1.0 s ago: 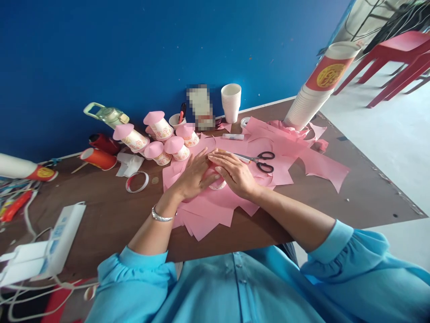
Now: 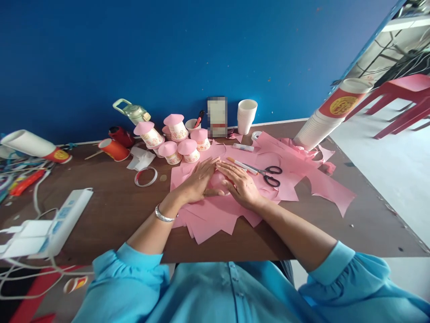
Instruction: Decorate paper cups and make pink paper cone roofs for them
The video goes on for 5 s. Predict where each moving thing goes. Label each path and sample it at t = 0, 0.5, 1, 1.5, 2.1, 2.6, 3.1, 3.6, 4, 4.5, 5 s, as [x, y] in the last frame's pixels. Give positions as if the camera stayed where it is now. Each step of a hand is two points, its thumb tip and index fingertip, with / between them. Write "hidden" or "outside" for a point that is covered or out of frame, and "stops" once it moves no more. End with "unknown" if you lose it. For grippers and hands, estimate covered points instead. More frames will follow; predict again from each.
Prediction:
patterned paper cup with pink cone roof: [218, 183] [218, 184] [213, 177] [218, 173] [225, 169] [221, 169] [222, 175] [223, 181] [219, 181] [227, 180] [228, 181]
left hand: [223, 194]/[223, 161] [225, 195]/[224, 173] [227, 186]/[218, 172] [228, 184]/[217, 168] [224, 188]/[221, 162] [226, 188]/[221, 166] [229, 189]/[220, 169] [225, 191]/[221, 177] [223, 198]/[219, 165] [234, 178]/[238, 163] [237, 178]/[241, 172]
right hand: [222, 181]/[214, 166] [217, 186]/[215, 165] [233, 173]/[231, 154] [218, 184]/[217, 166] [228, 175]/[225, 159] [236, 165]/[235, 150] [239, 163]/[234, 149] [221, 179]/[219, 165] [221, 179]/[218, 163] [255, 149]/[253, 144] [247, 152]/[244, 147]

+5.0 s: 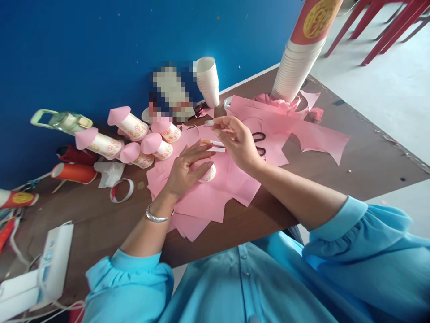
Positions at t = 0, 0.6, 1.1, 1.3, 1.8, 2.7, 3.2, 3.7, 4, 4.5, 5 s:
patterned paper cup with pink cone roof: [206, 169] [207, 170] [206, 170] [206, 171] [206, 171] [195, 171] [195, 172] [195, 174] [194, 173] [195, 173] [200, 171]
left hand: [214, 163]/[217, 155] [218, 169]/[221, 163] [215, 165]/[220, 164] [216, 164]/[220, 164] [217, 165]/[220, 165] [182, 159]/[181, 149] [183, 163]/[183, 155] [186, 160]/[189, 161] [185, 158]/[192, 161] [183, 160]/[189, 161] [182, 159]/[185, 158]
right hand: [214, 129]/[210, 124] [216, 131]/[210, 126] [215, 135]/[208, 129] [213, 135]/[208, 131] [212, 138]/[207, 133] [199, 167]/[185, 145] [199, 172]/[184, 148] [201, 171]/[187, 148] [201, 172]/[185, 148] [200, 171]/[186, 146] [201, 161]/[192, 141]

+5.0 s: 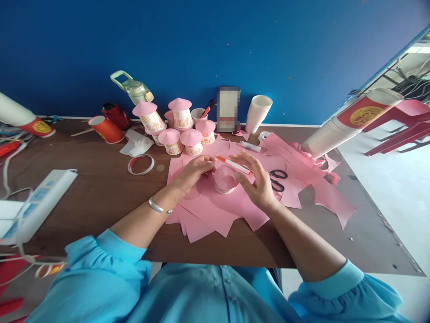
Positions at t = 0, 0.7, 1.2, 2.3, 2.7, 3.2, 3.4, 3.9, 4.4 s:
patterned paper cup with pink cone roof: [225, 179] [225, 179] [186, 141] [184, 126] [188, 128] [188, 124] [187, 127] stops
left hand: [217, 162]/[215, 162] [230, 190]/[224, 176] [196, 152]/[184, 138] [188, 136]/[177, 132] [191, 138]/[180, 130] [191, 135]/[180, 129] [190, 137]/[178, 131] [189, 140]/[177, 131] [167, 142]/[158, 137]
right hand: [235, 171]/[237, 152] [242, 164]/[241, 156] [241, 166]/[239, 155] [237, 170]/[231, 161] stops

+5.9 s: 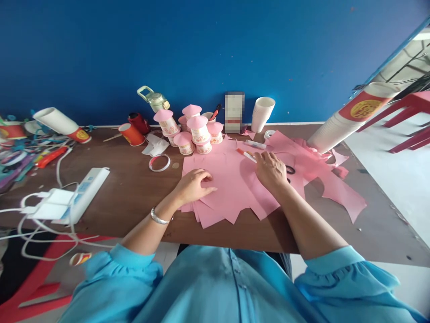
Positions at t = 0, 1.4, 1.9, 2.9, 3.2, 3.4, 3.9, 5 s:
pink paper sheet with round cutouts: [218, 179] [218, 168] [212, 183] [237, 183] [224, 187] [226, 186] [221, 187] [227, 192]
thin roll of tape: [159, 162] [159, 162] [159, 162] [159, 162] [159, 162] [159, 162] [159, 162] [214, 180]
white pen with red cap: [248, 156] [253, 163] [267, 166] [253, 169] stops
left hand: [214, 189]/[211, 182] [193, 179]/[203, 181] [175, 184]/[178, 185] [204, 183]/[214, 186] [193, 187]/[202, 193] [196, 189]/[206, 193] [203, 188]/[207, 189] [215, 193]/[212, 195]
right hand: [261, 162]/[255, 157] [268, 166]/[261, 164] [285, 162]/[278, 161] [269, 155]/[263, 153] [268, 162]/[260, 163] [269, 165]/[261, 165] [233, 191]/[227, 180] [242, 190]/[237, 187]

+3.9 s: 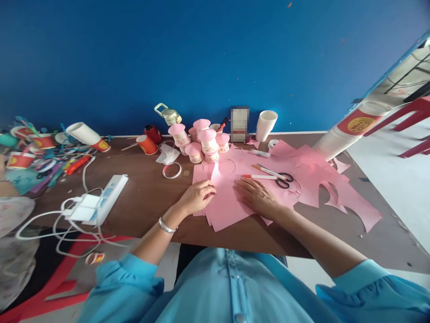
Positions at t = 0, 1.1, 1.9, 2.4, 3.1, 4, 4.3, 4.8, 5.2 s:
thin roll of tape: [172, 170] [224, 187] [226, 192] [226, 192] [229, 196] [225, 199] stops
left hand: [213, 193]/[216, 195] [224, 199]/[222, 200] [212, 205]/[211, 204] [208, 200]/[209, 209] [215, 189]/[220, 184] [212, 184]/[219, 185] stops
right hand: [241, 197]/[234, 186] [249, 197]/[244, 193] [257, 206]/[254, 214] [259, 207]/[256, 214] [242, 203]/[241, 212] [243, 205]/[237, 208] [240, 205]/[238, 208] [240, 204]/[238, 208] [240, 203]/[237, 201]

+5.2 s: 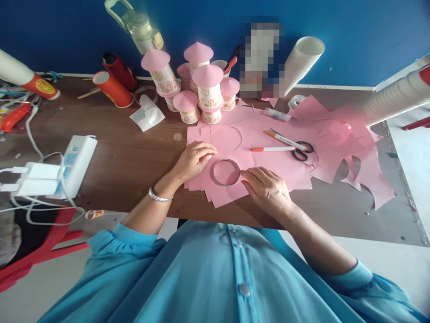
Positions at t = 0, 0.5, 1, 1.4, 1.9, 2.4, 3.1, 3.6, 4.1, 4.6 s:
left hand: [211, 154]/[217, 154] [221, 165]/[227, 156] [199, 163]/[199, 153] [202, 141]/[201, 138] [214, 144]/[209, 134] [218, 148]/[214, 138] [210, 139]/[213, 138] [208, 139]/[213, 139] [206, 140]/[212, 136] [203, 141]/[207, 138]
right hand: [245, 177]/[241, 175] [257, 179]/[253, 177] [295, 151]/[294, 150] [277, 174]/[277, 174] [273, 192]/[266, 194] [276, 191]/[267, 192] [270, 189]/[263, 194] [266, 193]/[260, 195] [285, 144]/[281, 143] [298, 148]/[293, 147]

